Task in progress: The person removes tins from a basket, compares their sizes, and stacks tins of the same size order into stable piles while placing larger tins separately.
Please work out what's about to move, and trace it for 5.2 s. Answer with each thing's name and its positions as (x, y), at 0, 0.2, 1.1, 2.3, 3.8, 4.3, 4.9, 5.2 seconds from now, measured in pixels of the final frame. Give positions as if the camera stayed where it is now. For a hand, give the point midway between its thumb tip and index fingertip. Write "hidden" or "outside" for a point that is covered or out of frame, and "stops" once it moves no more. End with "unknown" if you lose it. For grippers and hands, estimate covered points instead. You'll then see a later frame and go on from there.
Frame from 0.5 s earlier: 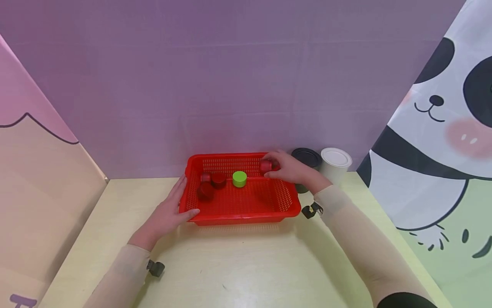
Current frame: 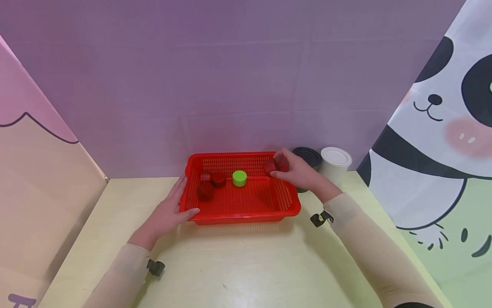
small red tin: (271, 168) (275, 169) (295, 169) (307, 180) (308, 193) stops
right hand: (281, 167) (285, 167) (297, 168) (311, 180) (314, 192) (314, 192) (317, 186) (314, 180)

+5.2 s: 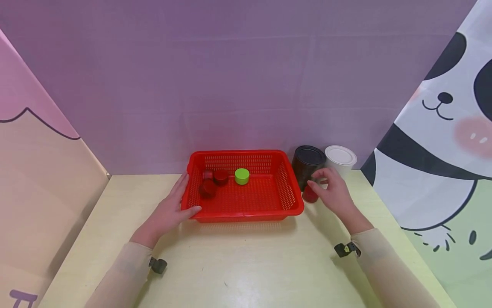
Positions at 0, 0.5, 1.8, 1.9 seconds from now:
right hand: (317, 179) (297, 167) (257, 156) (255, 158)

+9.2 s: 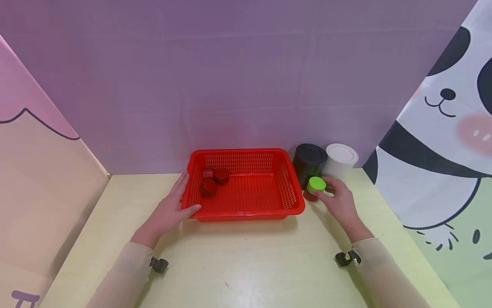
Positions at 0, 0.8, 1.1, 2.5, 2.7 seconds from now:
right hand: (323, 184) (324, 185) (325, 182) (295, 167) (285, 164)

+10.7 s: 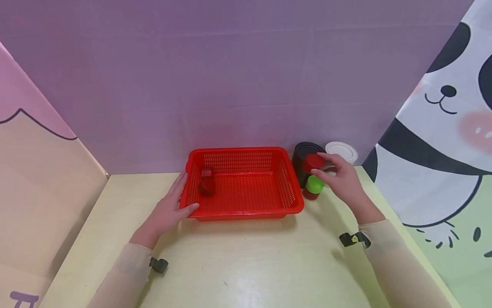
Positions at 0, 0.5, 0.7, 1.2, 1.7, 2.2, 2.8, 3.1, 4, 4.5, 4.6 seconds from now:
small red tin: (314, 164) (319, 169) (320, 170) (320, 174) (320, 176) (320, 177) (320, 176) (319, 176) (323, 173) stops
right hand: (321, 162) (326, 166) (328, 167) (327, 172) (326, 174) (326, 174) (326, 175) (327, 174) (314, 163) (284, 161) unknown

